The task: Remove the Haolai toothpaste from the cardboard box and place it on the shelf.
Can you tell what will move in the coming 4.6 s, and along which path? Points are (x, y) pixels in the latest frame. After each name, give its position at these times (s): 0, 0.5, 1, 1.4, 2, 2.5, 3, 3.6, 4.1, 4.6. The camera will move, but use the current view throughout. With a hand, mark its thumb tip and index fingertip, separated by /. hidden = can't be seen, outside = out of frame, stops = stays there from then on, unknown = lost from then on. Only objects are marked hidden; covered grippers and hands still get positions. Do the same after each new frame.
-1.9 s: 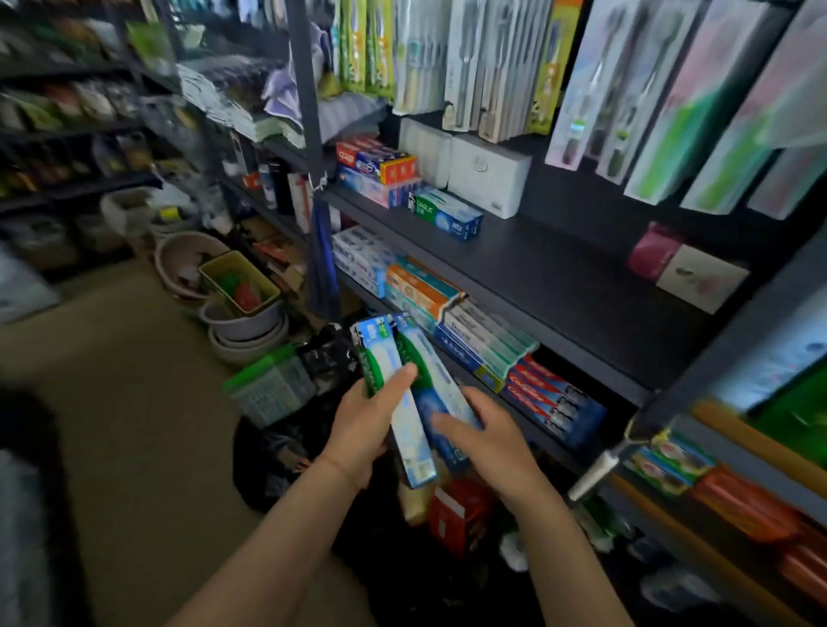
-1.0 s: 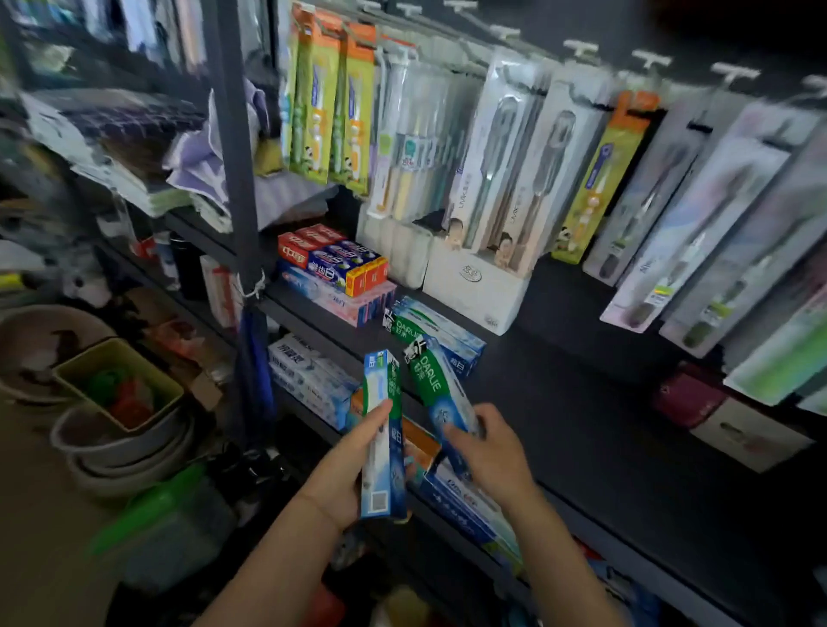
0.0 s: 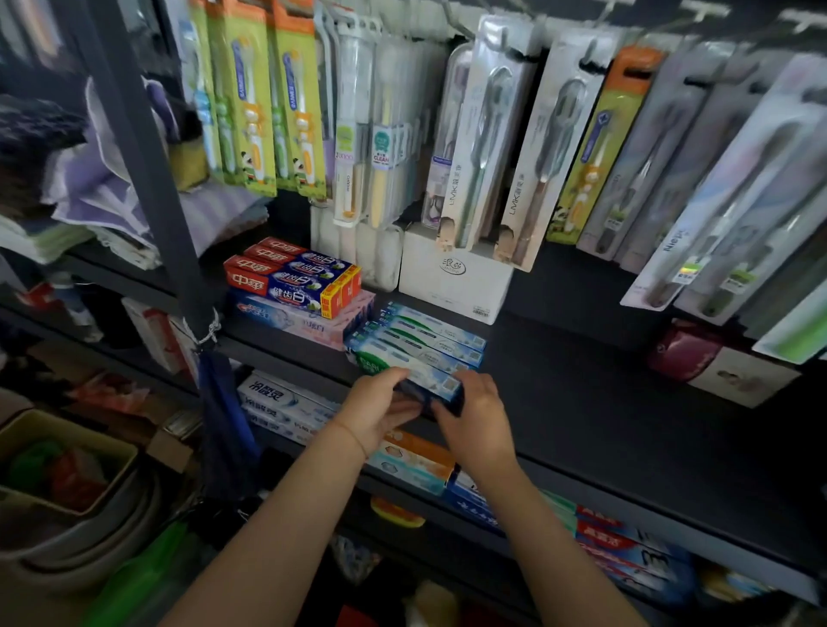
left hand: (409, 370)/(413, 381) (386, 388)/(407, 334) (417, 379)/(424, 331) (413, 374)/(419, 325) (418, 463)/(421, 464) outside outside outside outside outside
right hand: (437, 401)/(451, 375) (429, 405)/(492, 360) (436, 388)/(482, 360) (433, 380)/(476, 354) (464, 482)/(448, 482) outside outside outside outside outside

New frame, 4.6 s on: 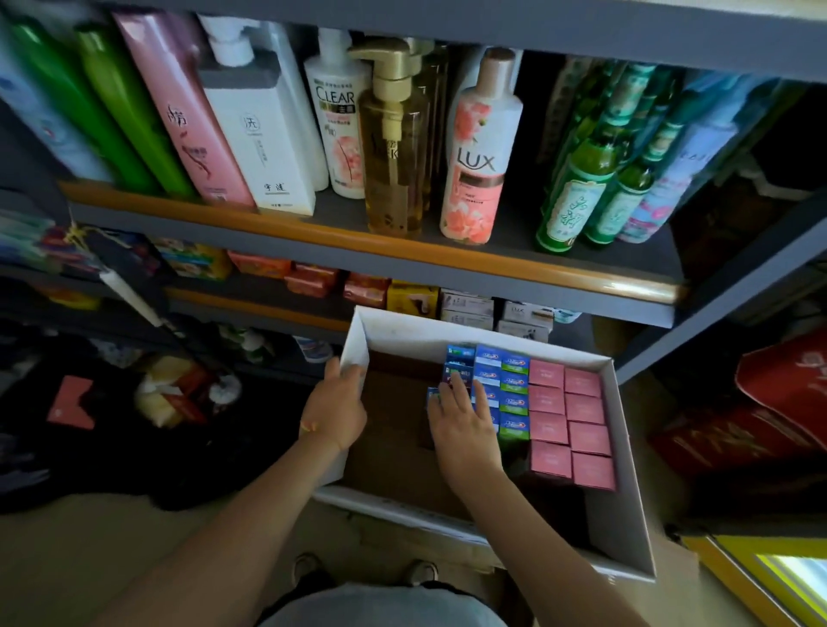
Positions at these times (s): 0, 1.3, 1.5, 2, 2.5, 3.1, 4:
pair of green and blue Darlie toothpaste boxes: (446, 401) (180, 387) outside outside outside outside outside
left hand: (349, 394)/(361, 373) (108, 457)/(113, 408) outside outside outside outside outside
right hand: (447, 421)/(434, 382) (17, 356)/(147, 281) outside outside outside outside outside

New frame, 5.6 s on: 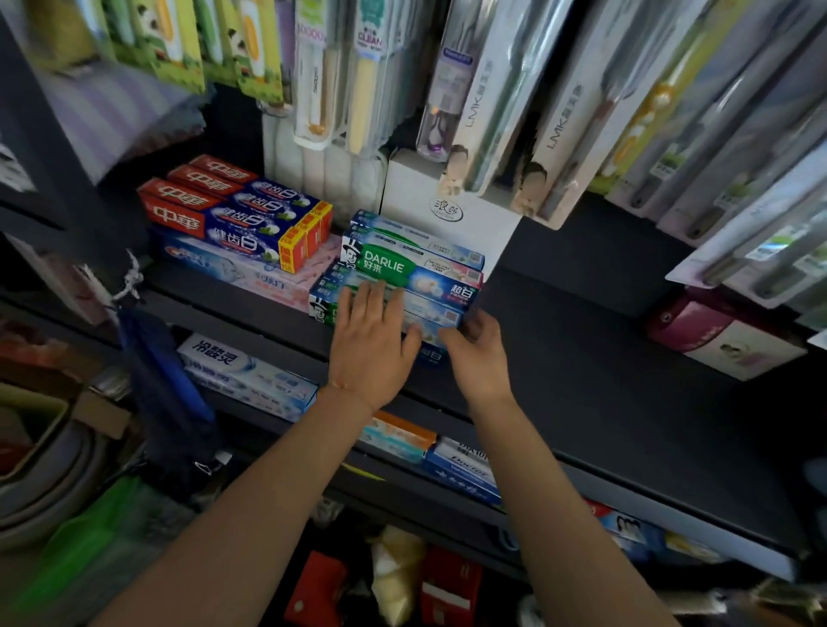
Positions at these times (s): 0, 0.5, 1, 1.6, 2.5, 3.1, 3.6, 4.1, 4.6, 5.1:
pair of green, blue and pink Darlie toothpaste boxes: hidden hidden outside outside outside outside outside outside outside (425, 341)
left hand: (411, 324)/(392, 297) (644, 620)/(632, 623) outside outside outside outside outside outside outside/(628, 619) (420, 381)/(456, 297)
right hand: (443, 329)/(475, 309) outside outside outside outside outside outside outside (681, 614)/(665, 607) (472, 409)/(499, 335)

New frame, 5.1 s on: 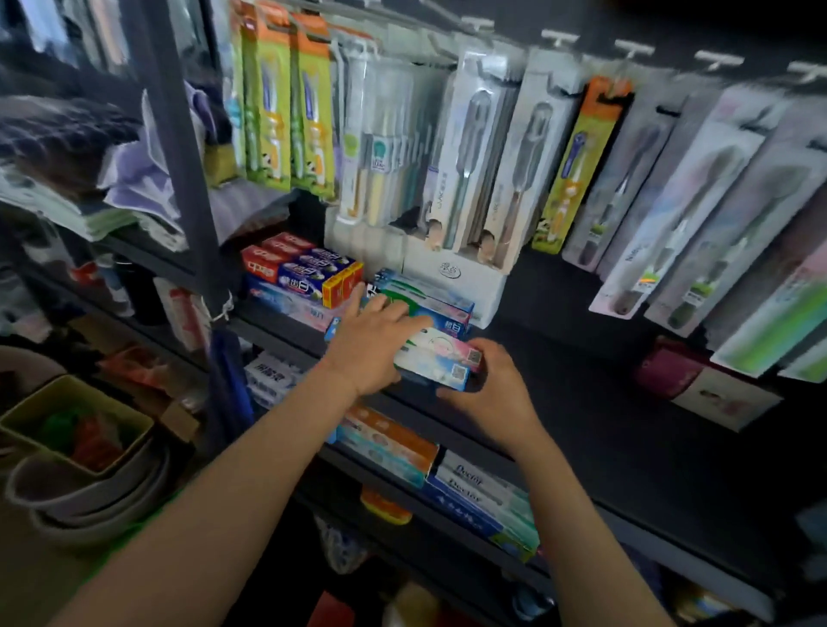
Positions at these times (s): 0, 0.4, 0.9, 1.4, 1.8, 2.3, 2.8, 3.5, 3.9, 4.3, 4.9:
pair of green, blue and pink Darlie toothpaste boxes: (411, 349) (408, 322) (397, 318) stops
left hand: (402, 373)/(429, 315) (400, 340)/(424, 299) (406, 344)/(412, 330) (516, 617)/(503, 622) outside outside outside outside outside unknown
right hand: (437, 396)/(463, 346) (427, 351)/(459, 312) (450, 370)/(450, 354) (544, 625)/(544, 623) outside outside outside outside outside outside unknown

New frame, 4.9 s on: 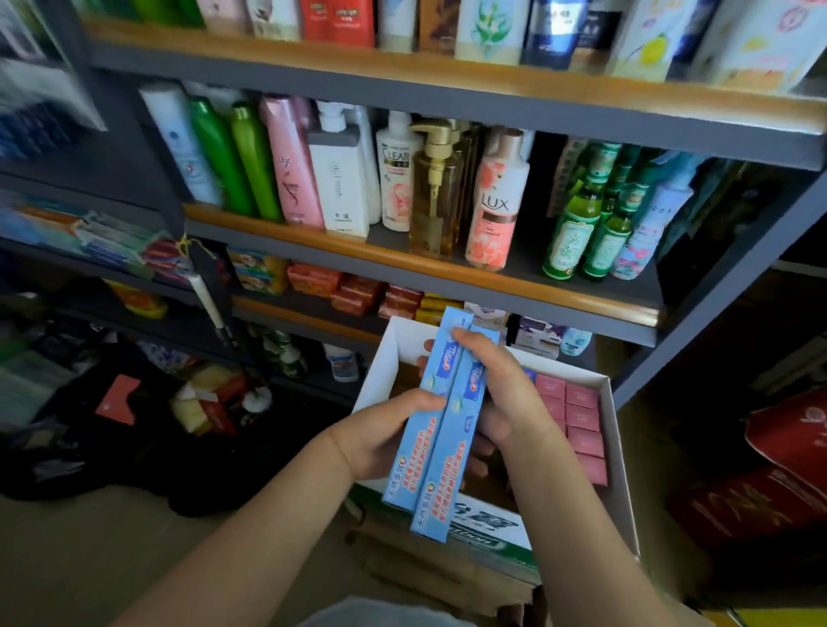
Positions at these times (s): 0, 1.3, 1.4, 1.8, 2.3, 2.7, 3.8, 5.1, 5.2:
pair of light blue baking soda toothpaste boxes: (442, 424) (4, 251) (11, 226) (52, 169) (76, 154) stops
pair of light blue baking soda toothpaste boxes: (492, 378) (492, 378) (492, 378) (492, 378) (492, 378) (492, 378) (492, 378) (462, 377) (459, 355)
left hand: (456, 403)/(480, 418) outside outside (33, 181)/(37, 141) (59, 154)/(73, 137) (67, 166)/(61, 141) (327, 393)/(342, 381) (469, 406)/(447, 356) (459, 366)/(445, 343)
right hand: (451, 334)/(440, 340) outside/(19, 210) outside/(26, 191) (66, 192)/(91, 165) (83, 167)/(121, 149) (83, 174)/(117, 148) (368, 392)/(370, 392) (471, 360)/(487, 329) (479, 328)/(494, 309)

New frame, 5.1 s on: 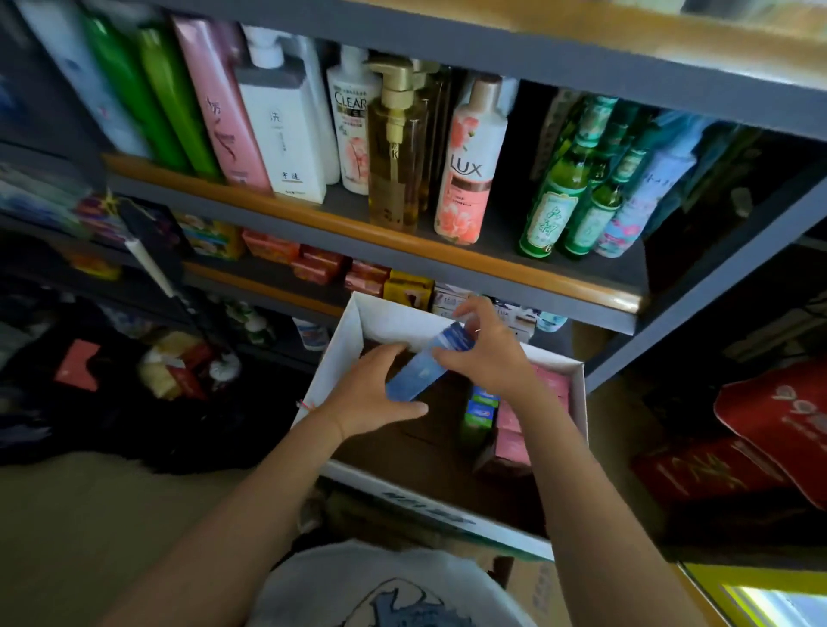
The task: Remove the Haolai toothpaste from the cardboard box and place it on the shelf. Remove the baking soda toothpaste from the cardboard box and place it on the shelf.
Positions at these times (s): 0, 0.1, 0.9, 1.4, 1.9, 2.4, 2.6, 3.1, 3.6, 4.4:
pair of light blue baking soda toothpaste boxes: (426, 366) (422, 345) outside outside outside outside outside outside outside hidden
left hand: (431, 400)/(411, 342) (420, 360)/(407, 329) outside outside outside outside outside outside (6, 266)/(25, 272) (345, 376)/(356, 385)
right hand: (435, 350)/(455, 315) (444, 317)/(463, 293) outside/(12, 316) outside outside outside outside outside (42, 266)/(49, 280) (379, 411)/(389, 403)

